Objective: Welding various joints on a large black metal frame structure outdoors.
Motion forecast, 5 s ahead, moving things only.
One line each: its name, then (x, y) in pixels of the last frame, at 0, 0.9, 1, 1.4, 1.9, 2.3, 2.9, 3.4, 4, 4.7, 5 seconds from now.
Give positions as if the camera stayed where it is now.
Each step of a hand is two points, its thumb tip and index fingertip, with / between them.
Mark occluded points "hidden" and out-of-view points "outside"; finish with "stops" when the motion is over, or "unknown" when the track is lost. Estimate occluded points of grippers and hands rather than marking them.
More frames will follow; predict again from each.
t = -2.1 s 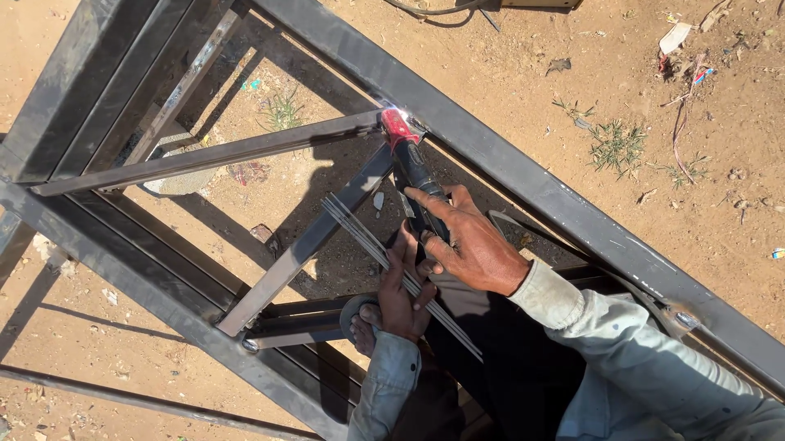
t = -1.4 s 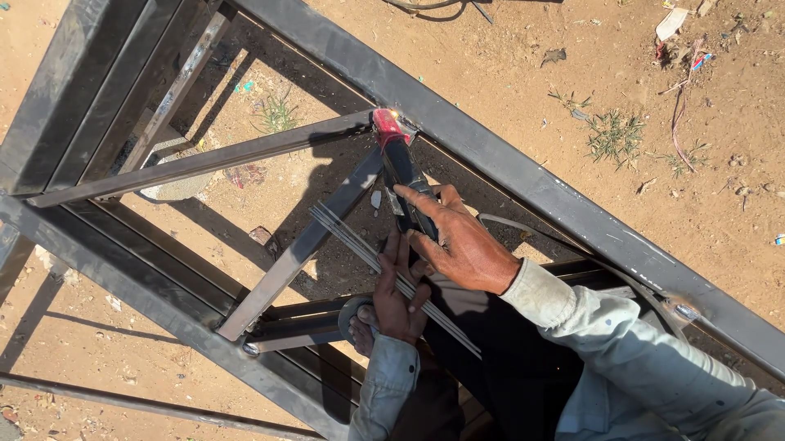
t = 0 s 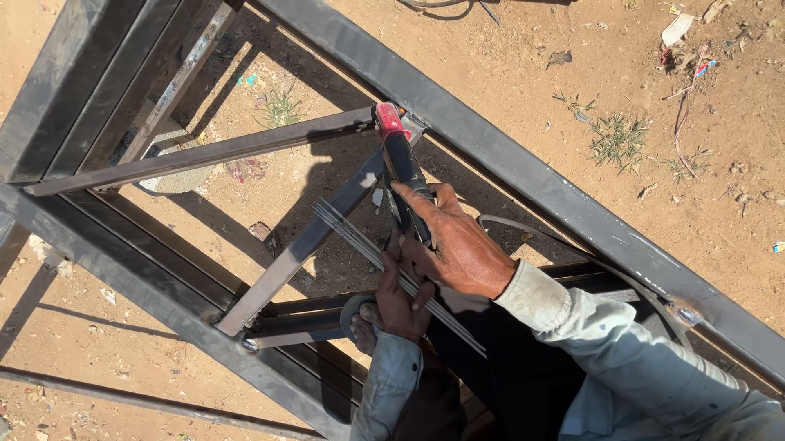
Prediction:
red and black electrode holder: (404, 169) (406, 166) (406, 165) (404, 163) (403, 158) (393, 159) (402, 191) (627, 125) outside outside (770, 171)
bundle of welding rods: (399, 278) (398, 278) (398, 277) (399, 278) (397, 280) (391, 281) (334, 272) (384, 254) (491, 226) (556, 218) (520, 185)
single welding rod: hidden hidden hidden hidden hidden hidden hidden hidden (566, 176) (652, 172) (607, 172)
left hand: (376, 253)/(399, 226) (379, 255)/(405, 233) (380, 255)/(407, 237) (379, 255)/(399, 226) (382, 262)/(405, 248) (368, 257)/(389, 232) (396, 271)/(394, 255) (406, 255)/(414, 234) (501, 242)/(509, 231) (571, 254)/(576, 246) (516, 239)/(513, 218)
right hand: (410, 246)/(398, 179) (400, 243)/(402, 176) (399, 244)/(401, 175) (391, 246)/(395, 172) (376, 246)/(391, 169) (398, 245)/(401, 184) (436, 286)/(444, 193) (592, 230)/(579, 153) (740, 183)/outside outside/(774, 210) (767, 239)/(728, 205)

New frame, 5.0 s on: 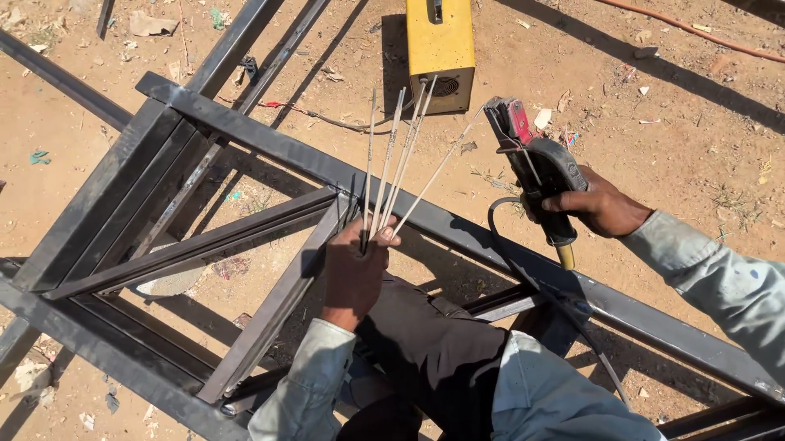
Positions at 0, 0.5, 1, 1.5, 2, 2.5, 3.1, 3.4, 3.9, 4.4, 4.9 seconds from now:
red and black electrode holder: (537, 169) (518, 159) (507, 165) (498, 171) (468, 171) (403, 204) (374, 266) (330, 275) (262, 312) (272, 350) (307, 301)
bundle of welding rods: (386, 196) (360, 196) (353, 202) (339, 212) (255, 199) (193, 319) (103, 422) (103, 423) (229, 438) (273, 429) (285, 408)
single welding rod: (432, 180) (409, 174) (390, 184) (371, 196) (345, 196) (269, 242) (249, 284) (218, 314) (142, 328) (208, 350) (217, 276)
left hand: (390, 227)/(393, 220) (361, 231)/(366, 221) (341, 233)/(338, 226) (329, 233)/(323, 224) (233, 251)/(229, 254) (199, 347)/(171, 338) (164, 380)/(174, 379) (169, 386)/(171, 382) (269, 434)/(262, 410) (302, 427)/(297, 407) (308, 408)/(293, 390)
right hand: (551, 207)/(532, 195) (534, 194)/(514, 168) (524, 199)/(517, 179) (513, 202)/(517, 173) (461, 204)/(473, 183) (424, 231)/(398, 205) (392, 305)/(381, 251) (358, 339)/(332, 267) (263, 370)/(257, 311) (282, 398)/(254, 336) (296, 368)/(296, 317)

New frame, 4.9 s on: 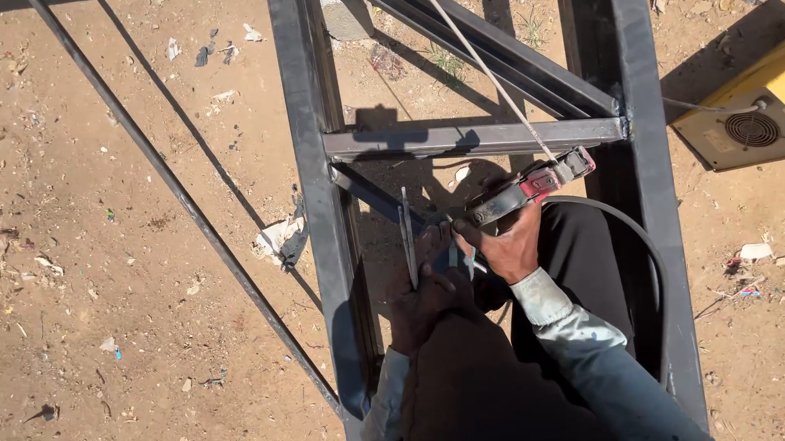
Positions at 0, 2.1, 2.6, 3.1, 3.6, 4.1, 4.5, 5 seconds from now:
red and black electrode holder: (527, 189) hidden hidden (534, 175) (474, 182) (461, 180) (456, 185) (490, 163)
bundle of welding rods: (408, 241) (312, 250) (364, 229) (482, 229) (430, 223) (398, 227) (391, 234) (362, 237)
single welding rod: (491, 77) hidden hidden (457, 106) (392, 127) (382, 129) (378, 133) (414, 104)
left hand: (428, 262)/(427, 235) (359, 260)/(367, 237) (400, 250)/(409, 225) (463, 266)/(469, 235) (443, 261)/(444, 229) (432, 256)/(433, 228) (424, 259)/(426, 233) (408, 260)/(410, 229)

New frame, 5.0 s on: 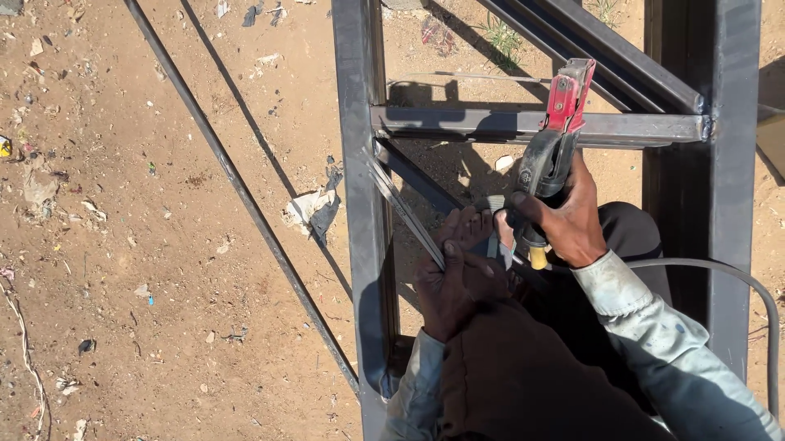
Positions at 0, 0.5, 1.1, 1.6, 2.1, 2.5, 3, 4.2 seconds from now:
red and black electrode holder: (552, 149) (480, 189) (508, 171) (468, 228) (495, 180) (486, 192) (515, 162) (481, 184)
bundle of welding rods: (406, 213) (382, 231) (395, 235) (386, 221) (393, 230) (383, 237) (395, 238) (382, 244)
single welding rod: (478, 77) (415, 126) (435, 114) (398, 164) (422, 119) (417, 131) (439, 114) (410, 124)
left hand: (452, 242)/(455, 210) (431, 247)/(449, 226) (439, 255)/(462, 224) (428, 247)/(450, 236) (433, 247)/(460, 228) (426, 255)/(455, 240) (437, 258)/(465, 237) (424, 258)/(452, 240)
right hand: (514, 196)/(531, 155) (457, 251)/(491, 180) (477, 241)/(504, 179) (465, 266)/(487, 198) (476, 240)/(505, 180) (466, 249)/(495, 186) (482, 233)/(507, 176) (463, 255)/(492, 181)

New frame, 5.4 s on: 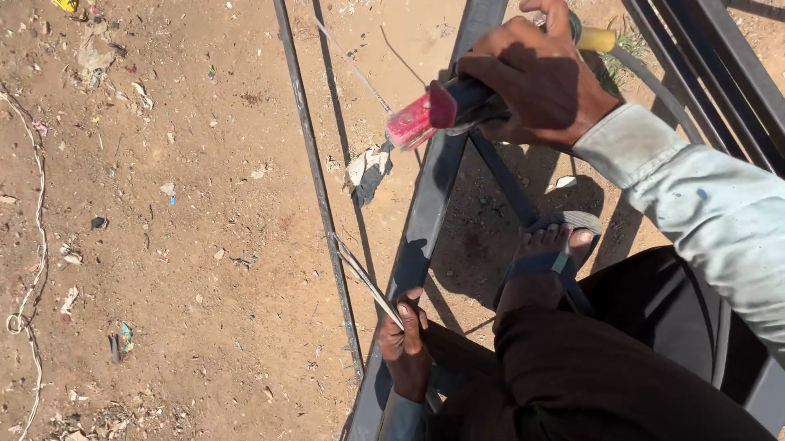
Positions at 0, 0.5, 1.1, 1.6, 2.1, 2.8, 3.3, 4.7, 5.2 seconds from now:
red and black electrode holder: (464, 104) (378, 271) (362, 261) (344, 217) (371, 286) (359, 269) (366, 282) (371, 285) (607, 132)
bundle of welding rods: (369, 284) (345, 382) (344, 381) (341, 385) (341, 385) (349, 378) (349, 376) (354, 364) (348, 349)
single welding rod: (352, 66) (324, 269) (316, 247) (322, 261) (327, 275) (320, 247) (325, 261) (328, 267) (529, 68)
left hand: (403, 305)/(413, 306) (376, 398)/(386, 386) (372, 400)/(388, 392) (369, 402)/(385, 392) (369, 401)/(386, 393) (376, 398)/(391, 389) (376, 395)/(391, 388) (380, 387)/(395, 380) (373, 367)/(390, 361)
right hand: (489, 128)/(464, 67) (391, 261)/(363, 260) (393, 274)/(343, 247) (365, 266)/(358, 210) (402, 278)/(366, 269) (392, 286)/(353, 253) (402, 299)/(358, 262) (407, 300)/(362, 266) (579, 190)/(618, 103)

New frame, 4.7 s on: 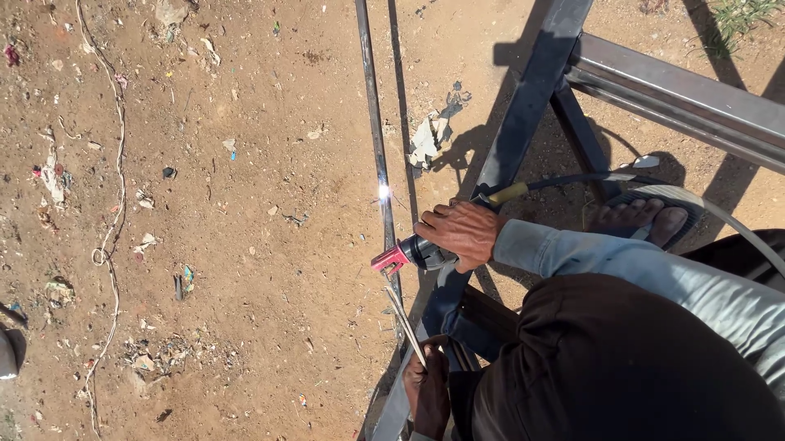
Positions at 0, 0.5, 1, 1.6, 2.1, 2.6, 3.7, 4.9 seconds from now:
red and black electrode holder: (429, 246) (755, 76) outside outside outside stops
bundle of welding rods: (406, 321) (400, 305) (614, 168) outside (765, 159) (744, 159) (752, 161) (753, 161)
single welding rod: (388, 224) outside (726, 23) outside (745, 36) (739, 44) (736, 44) (728, 46)
left hand: (431, 346)/(445, 342) (425, 326)/(441, 322) (617, 208)/(620, 210) (756, 237)/(770, 215) (729, 208)/(733, 187) (720, 210)/(723, 193) (721, 213)/(723, 195) (721, 211)/(727, 190)
right hand: (464, 265)/(422, 226) (701, 147)/(780, 39) outside (783, 218)/outside (730, 191)/(769, 156) (720, 193)/(766, 152) stops

